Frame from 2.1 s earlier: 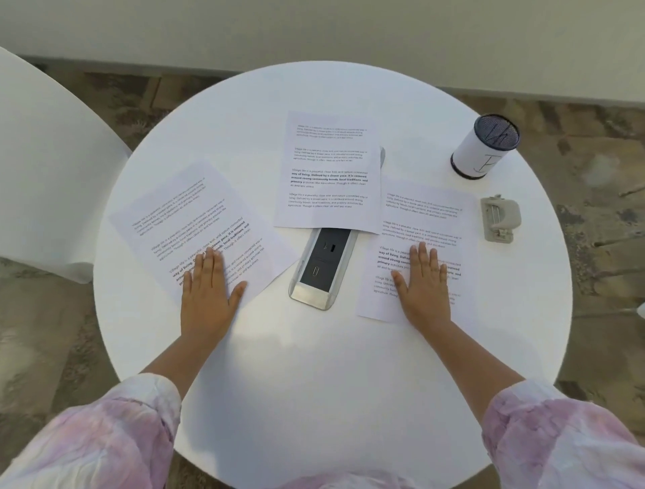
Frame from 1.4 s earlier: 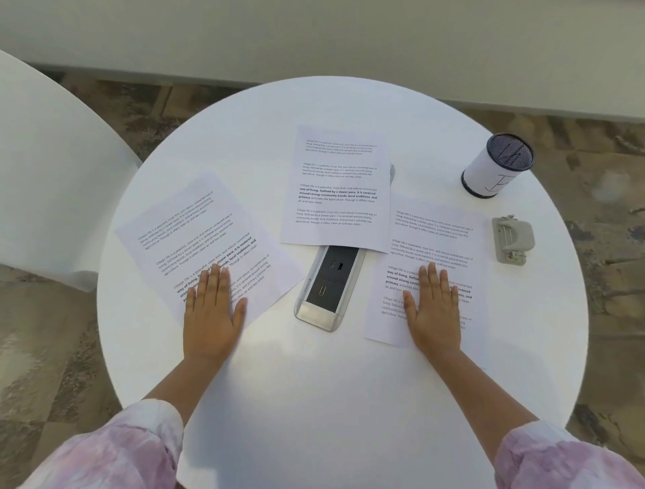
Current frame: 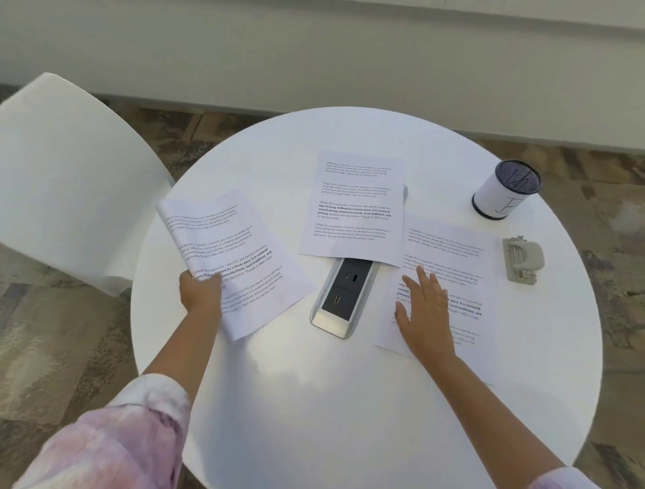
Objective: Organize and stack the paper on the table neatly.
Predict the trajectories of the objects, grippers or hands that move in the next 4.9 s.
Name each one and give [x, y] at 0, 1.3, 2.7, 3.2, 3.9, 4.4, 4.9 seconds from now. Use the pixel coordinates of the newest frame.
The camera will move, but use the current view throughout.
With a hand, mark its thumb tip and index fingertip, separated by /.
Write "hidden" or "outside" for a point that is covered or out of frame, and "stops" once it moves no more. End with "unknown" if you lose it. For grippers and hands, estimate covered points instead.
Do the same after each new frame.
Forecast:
printed paper sheet: [235, 262] [353, 228] [356, 239] [371, 190] [409, 236] [424, 304] [423, 306]
printed paper sheet: [356, 207] [356, 207] hidden [405, 86] hidden hidden hidden
left hand: [217, 275]/[202, 273] [313, 227]/[301, 218] [320, 217]/[320, 211] [316, 201]/[319, 195] [365, 240]/[360, 239] [395, 299]/[382, 291] [388, 303]/[385, 294]
right hand: [402, 304]/[406, 279] [404, 240]/[412, 238] [417, 229]/[419, 218] [424, 222]/[432, 211] [463, 263]/[464, 256] [467, 322]/[470, 320] [452, 318]/[494, 305]

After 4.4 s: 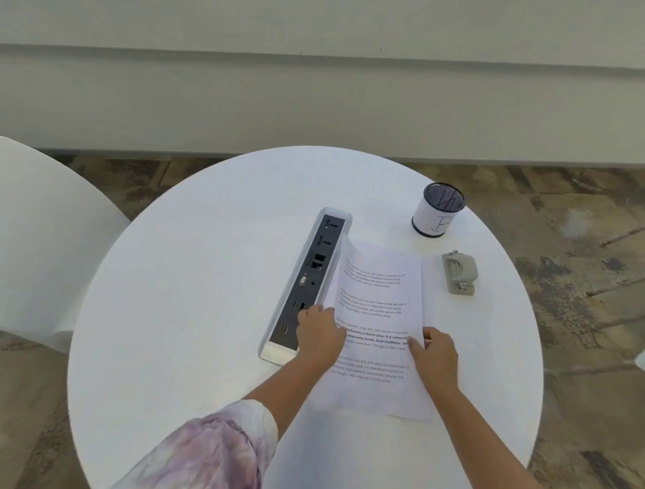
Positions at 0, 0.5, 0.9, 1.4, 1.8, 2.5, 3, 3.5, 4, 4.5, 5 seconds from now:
printed paper sheet: [375, 325] [374, 327] [374, 328] [372, 317] [325, 259] [317, 242] [315, 242] [276, 246] [283, 250] [303, 250] [296, 273]
printed paper sheet: hidden hidden hidden [377, 219] [346, 159] hidden hidden hidden hidden hidden hidden
left hand: [340, 323]/[329, 316] [334, 328]/[331, 319] [337, 328]/[325, 315] [319, 302]/[300, 291] [268, 246]/[273, 240] [276, 231]/[274, 217] [272, 248]/[275, 240] [250, 255]/[252, 246] [256, 270]/[256, 257] [238, 254]/[246, 243] [240, 291]/[240, 273]
right hand: [411, 338]/[415, 336] [398, 336]/[436, 318] [401, 331]/[420, 321] [403, 315]/[408, 298] [366, 282]/[369, 265] [346, 252]/[353, 242] [336, 264]/[345, 248] [342, 275]/[385, 250] [341, 292]/[341, 274] [373, 279]/[367, 259] [369, 296]/[359, 277]

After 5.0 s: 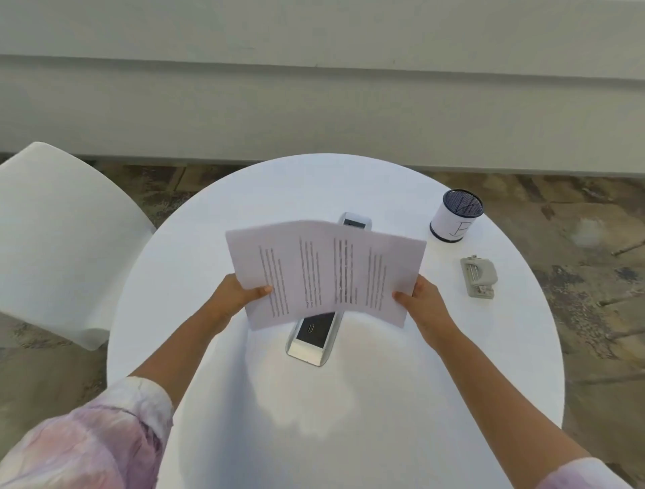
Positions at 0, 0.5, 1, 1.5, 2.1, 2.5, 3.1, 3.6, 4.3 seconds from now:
printed paper sheet: [326, 272] [330, 266] [337, 270] [329, 263] [348, 246] [349, 226] [333, 241] [307, 228] [343, 234]
left hand: [277, 288]/[272, 272] [276, 284]/[273, 271] [282, 284]/[278, 271] [293, 301]/[286, 284] [289, 273]/[288, 251] [293, 246]/[299, 239] [291, 265]/[294, 255] [283, 267]/[284, 252] [261, 257]/[265, 246]
right hand: [395, 296]/[386, 277] [392, 300]/[387, 282] [394, 296]/[392, 280] [363, 289]/[360, 286] [394, 276]/[390, 261] [385, 263]/[381, 246] [379, 273]/[370, 259] [369, 284]/[407, 277] [402, 269]/[401, 255]

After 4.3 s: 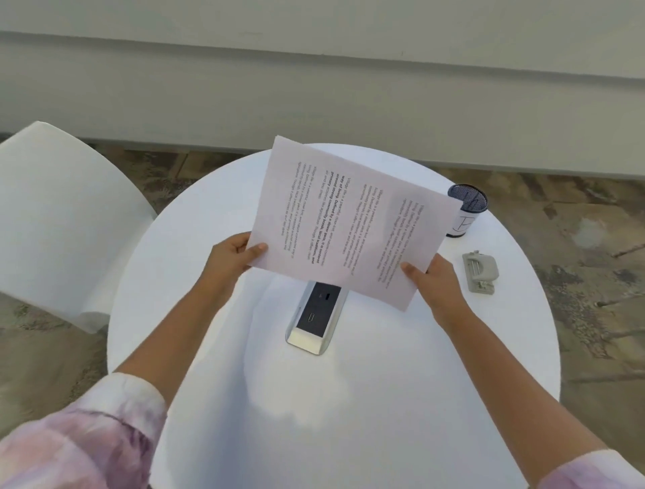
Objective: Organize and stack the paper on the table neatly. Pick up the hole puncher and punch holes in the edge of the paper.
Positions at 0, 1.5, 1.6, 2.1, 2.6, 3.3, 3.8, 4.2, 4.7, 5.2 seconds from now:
printed paper sheet: [347, 224] [342, 252] [338, 258] [346, 241] [337, 240] [334, 244] [352, 284] [390, 312] [399, 324] [389, 314]
left hand: [263, 245]/[267, 233] [306, 299]/[306, 282] [307, 300]/[309, 283] [290, 262]/[297, 252] [295, 250]/[298, 241] [292, 264]/[298, 258] [311, 291]/[314, 285] [350, 314]/[352, 307] [364, 327]/[363, 319] [354, 318]/[355, 312]
right hand: [404, 261]/[404, 247] [365, 289]/[368, 282] [372, 285]/[375, 274] [395, 259]/[392, 245] [383, 264]/[379, 250] [386, 278]/[381, 266] [402, 304]/[400, 291] [436, 329]/[433, 316] [453, 327]/[448, 320] [488, 267]/[499, 272]

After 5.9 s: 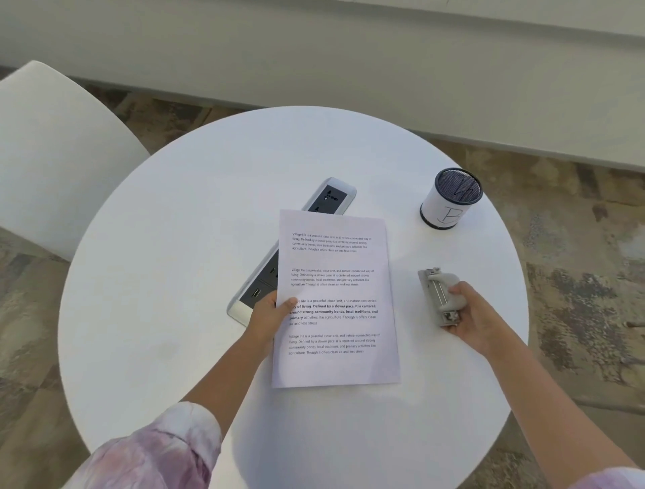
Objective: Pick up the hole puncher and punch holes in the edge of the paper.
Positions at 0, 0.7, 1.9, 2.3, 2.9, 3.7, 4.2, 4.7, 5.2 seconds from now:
gray hole puncher: [442, 295] [417, 304] [403, 303] [402, 308] [399, 308] [399, 309] [401, 310] [399, 308] [413, 301]
right hand: [444, 287]/[432, 283] [414, 292]/[404, 292] [404, 293]/[398, 292] [402, 296]/[397, 297] [398, 296]/[395, 298] [400, 296]/[396, 301] [400, 299]/[397, 303] [398, 295]/[392, 304] [419, 285]/[407, 299]

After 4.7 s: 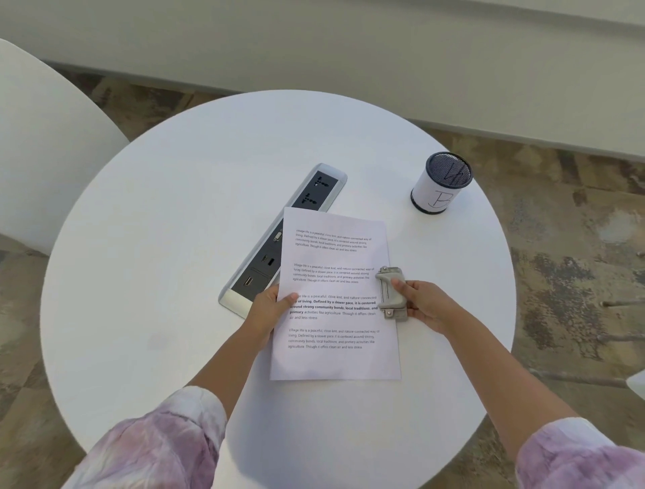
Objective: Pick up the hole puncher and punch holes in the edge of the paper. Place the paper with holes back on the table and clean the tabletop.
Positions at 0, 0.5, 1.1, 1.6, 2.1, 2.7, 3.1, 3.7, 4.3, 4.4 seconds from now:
printed paper sheet: [336, 292] [333, 294] [329, 294] [329, 294] [329, 294] [335, 301] [331, 263] [295, 210] [282, 210] [284, 206]
gray hole puncher: [392, 292] [405, 285] [453, 270] [460, 263] [455, 261] stops
left hand: [298, 297]/[300, 289] [294, 297]/[297, 288] [293, 298]/[298, 290] [293, 297]/[297, 288] [293, 297]/[297, 288] [294, 298]/[298, 291] [284, 273]/[291, 267] [231, 234]/[238, 225] [222, 236]/[229, 223] [225, 235]/[231, 224]
right hand: [391, 279]/[384, 289] [411, 269]/[400, 283] [461, 243]/[455, 270] [473, 242]/[470, 256] [469, 242]/[472, 269] [410, 284]/[425, 274] [390, 277]/[392, 256] [349, 245]/[346, 235] [329, 248]/[326, 240] [332, 247]/[328, 236]

